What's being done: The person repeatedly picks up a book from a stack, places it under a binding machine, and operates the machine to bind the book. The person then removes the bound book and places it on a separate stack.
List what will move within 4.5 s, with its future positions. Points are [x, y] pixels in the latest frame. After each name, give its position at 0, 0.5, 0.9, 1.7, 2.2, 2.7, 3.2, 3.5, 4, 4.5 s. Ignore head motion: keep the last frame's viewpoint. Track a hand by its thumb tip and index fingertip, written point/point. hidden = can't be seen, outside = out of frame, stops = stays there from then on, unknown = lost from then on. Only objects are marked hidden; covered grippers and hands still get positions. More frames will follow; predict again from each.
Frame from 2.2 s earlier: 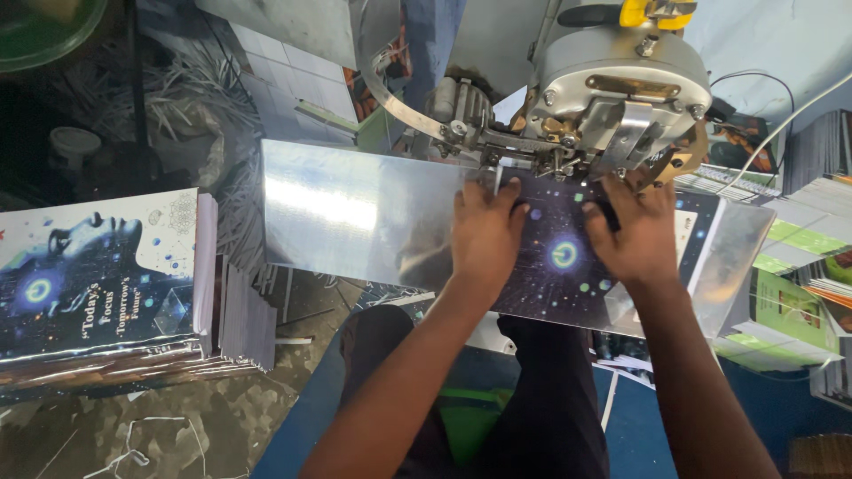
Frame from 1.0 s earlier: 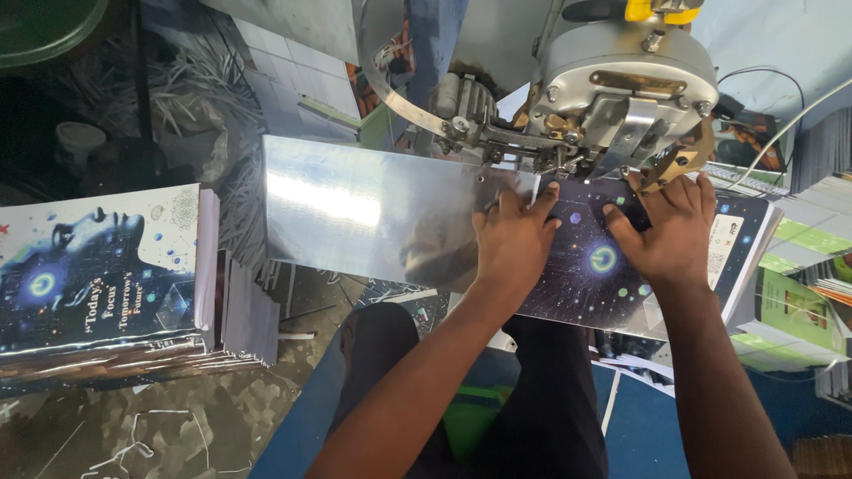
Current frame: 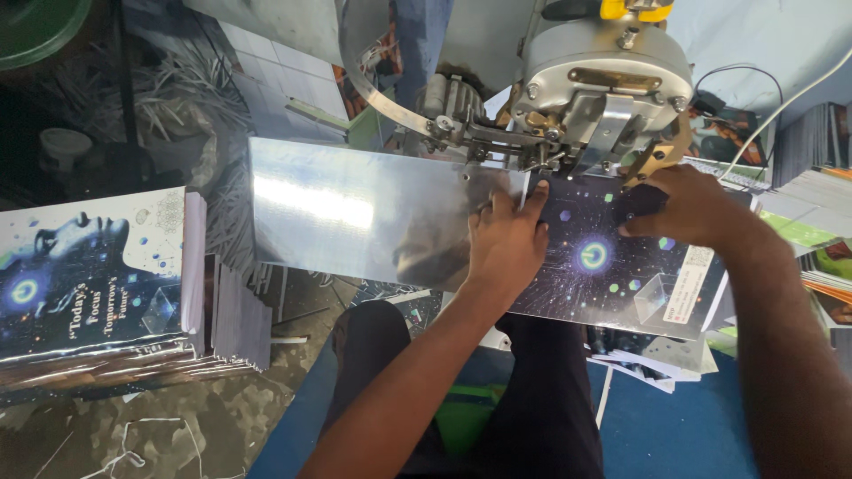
dark blue and white notebook with face cover: [628, 255] [664, 258] [735, 267] outside [803, 259] [783, 256] [761, 273] [787, 278] outside [841, 322]
left hand: [542, 230]/[542, 184] [565, 253]/[568, 199] [660, 289]/[623, 272] outside [703, 255]/[701, 246] [682, 249]/[682, 244] [673, 250]/[670, 244] [693, 249]/[681, 245] [682, 249]/[676, 245] [678, 254]/[676, 247]
right hand: [627, 235]/[629, 183] [666, 239]/[672, 178] [750, 259]/[774, 206] outside [741, 300]/[737, 264] [768, 318]/[786, 293] [760, 370]/[739, 336] [759, 367]/[764, 336] [849, 399]/outside [784, 364]/[793, 350]

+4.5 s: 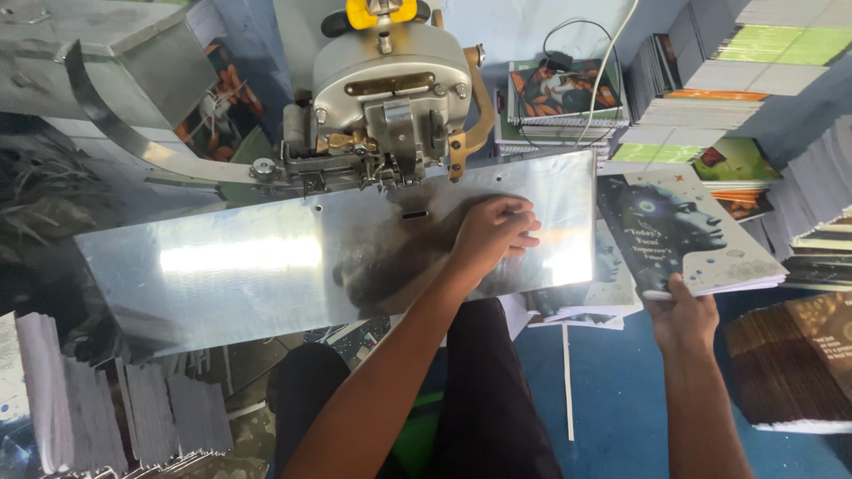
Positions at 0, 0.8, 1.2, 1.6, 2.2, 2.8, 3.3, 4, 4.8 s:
dark blue and white notebook with face cover: [686, 233] [570, 293] stops
dark blue and white notebook with face cover: [13, 397] [13, 397] [13, 397] [13, 397] [13, 397] [13, 397] outside [14, 424] [108, 397]
left hand: [527, 217]/[531, 210] [527, 216]/[531, 210] [524, 218]/[528, 209] [480, 224]/[479, 209] [315, 276]/[311, 257] [95, 415]/outside [91, 444]/[29, 424] [76, 441]/[50, 425] [164, 453]/[89, 429]
right hand: [674, 279]/[680, 264] [661, 293]/[641, 298] [684, 216]/[675, 213] [565, 209]/[597, 168] [395, 253]/[401, 203] [378, 254]/[389, 197] [373, 254]/[386, 197] [302, 279]/[309, 242] [141, 394]/[140, 379]

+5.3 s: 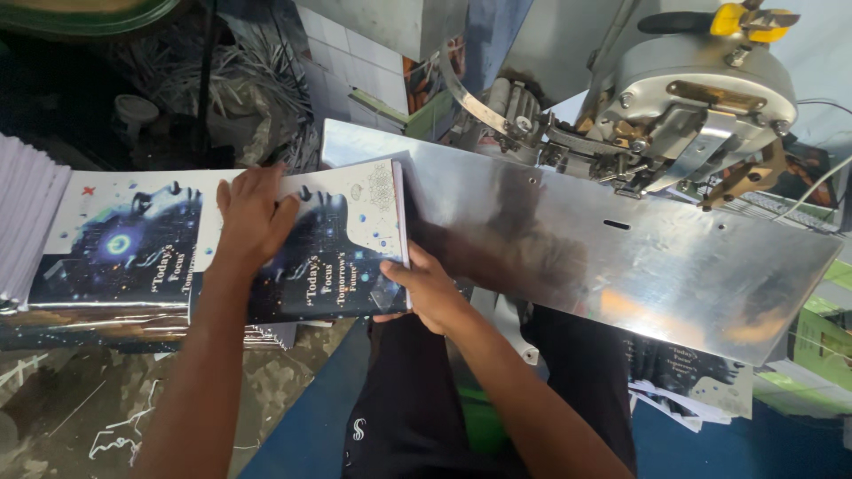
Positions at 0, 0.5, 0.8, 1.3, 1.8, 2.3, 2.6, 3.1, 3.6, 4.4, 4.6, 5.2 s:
dark blue and white notebook with face cover: [304, 246] [321, 245] [320, 241] [322, 241] [335, 226] [324, 180] [326, 185] [321, 196] [275, 148] [394, 174] [403, 187] [421, 204]
left hand: [295, 198]/[281, 165] [312, 201]/[303, 178] [303, 195]/[290, 175] [303, 192]/[289, 174] [220, 168]/[171, 135] [208, 243]/[182, 179] [219, 192]/[199, 163] [205, 161]/[179, 126] [133, 59]/[114, 21] [327, 105]/[329, 79] [341, 120]/[335, 89] [363, 137]/[335, 129]
right hand: [385, 265]/[379, 240] [400, 267]/[394, 244] [403, 265]/[429, 223] [404, 276]/[393, 268] [443, 264]/[426, 261] [462, 209]/[452, 219] [480, 203]/[463, 221] [495, 218]/[471, 218] [427, 219]/[405, 199] [493, 172]/[480, 169] [493, 171]/[481, 172] [502, 185]/[509, 204]

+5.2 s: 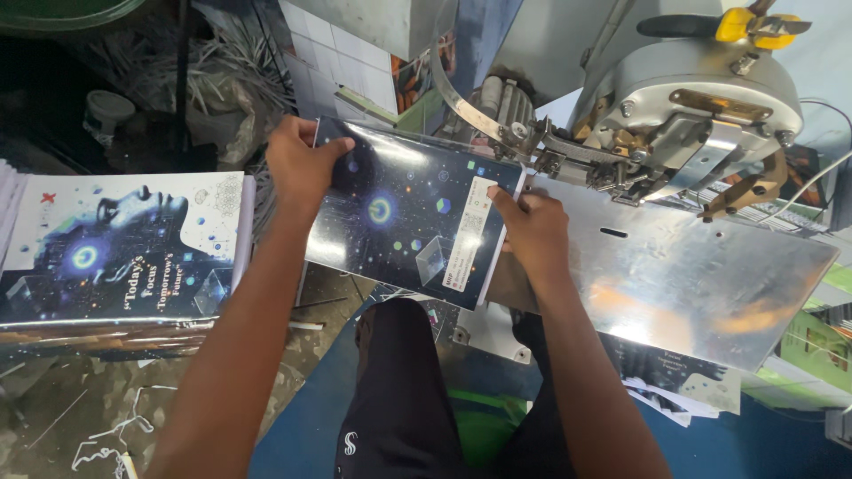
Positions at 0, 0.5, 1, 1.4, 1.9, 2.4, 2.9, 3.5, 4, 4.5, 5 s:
dark blue and white notebook with face cover: [410, 213] [431, 219] [478, 231] [504, 242] [536, 247] [540, 249] [539, 253] [578, 262] [609, 272] [616, 275] [655, 284]
left hand: [350, 143]/[321, 134] [372, 148]/[337, 141] [421, 162]/[381, 166] [446, 173]/[403, 179] [477, 181]/[435, 180] [485, 182]/[441, 181] [479, 187]/[453, 178] [505, 223]/[501, 188] [537, 234]/[535, 199] [542, 238]/[540, 201] [564, 257]/[573, 211]
right hand: [493, 192]/[500, 211] [517, 197]/[530, 226] [571, 209]/[575, 232] [595, 221]/[600, 242] [629, 229]/[640, 257] [635, 236]/[653, 198] [632, 237]/[650, 201] [677, 253]/[694, 220] [709, 262]/[734, 233] [713, 260]/[739, 232] [635, 238]/[657, 205]

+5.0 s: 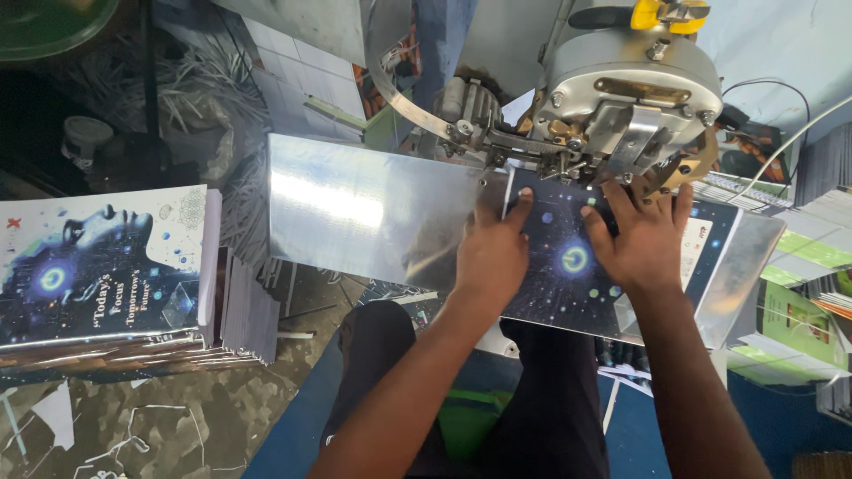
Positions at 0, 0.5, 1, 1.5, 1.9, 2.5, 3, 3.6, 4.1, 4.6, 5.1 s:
dark blue and white notebook with face cover: [610, 258] [637, 262] [641, 260] [644, 258] [652, 265] [669, 268] [756, 287] outside outside outside outside
left hand: [524, 240]/[528, 194] [544, 247]/[552, 201] [550, 247]/[559, 200] [552, 248]/[560, 200] [555, 248]/[561, 199] [565, 257]/[571, 203] [626, 298]/[619, 260] outside [836, 271]/[838, 270] [726, 258]/[728, 260] [711, 248]/[712, 256]
right hand: [589, 216]/[608, 183] [608, 222]/[630, 187] [615, 222]/[637, 190] [618, 222]/[638, 187] [620, 223]/[640, 186] [669, 259]/[666, 198] [732, 264]/[745, 195] outside outside [741, 314]/[757, 265] [700, 321]/[739, 282]

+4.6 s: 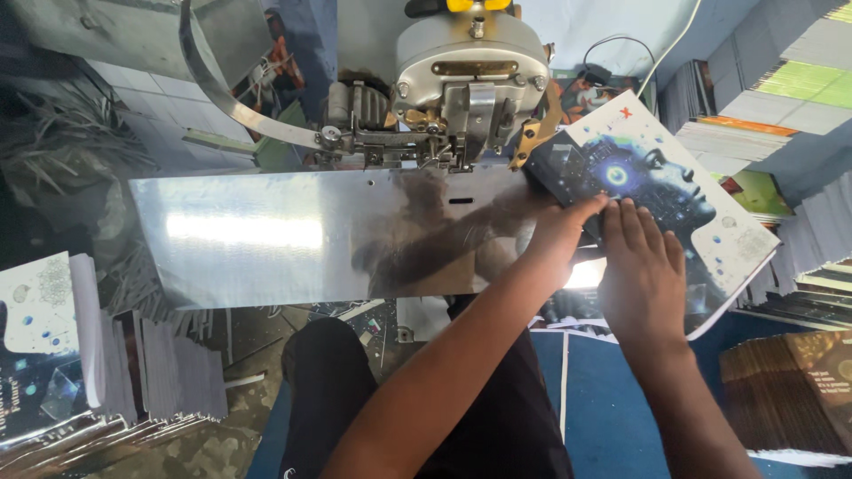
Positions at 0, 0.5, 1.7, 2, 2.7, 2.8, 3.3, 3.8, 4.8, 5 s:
dark blue and white notebook with face cover: [652, 206] [636, 202] [744, 230] [747, 284] [616, 294] stops
left hand: [600, 203]/[605, 204] [588, 197]/[593, 204] [584, 211]/[580, 218] [579, 217]/[579, 219] [583, 217]/[584, 222] [582, 215]/[585, 220] [580, 214]/[582, 219] [581, 217]/[578, 221] [420, 228]/[417, 226] [381, 235]/[381, 233]
right hand: [617, 250]/[618, 204] [588, 265]/[611, 222] [744, 305]/[752, 281] [745, 338]/[768, 318] [702, 292]/[685, 306] [682, 310]/[668, 321] [722, 303]/[691, 312] [745, 214]/[738, 206] [460, 227]/[458, 198] [437, 227]/[437, 199]

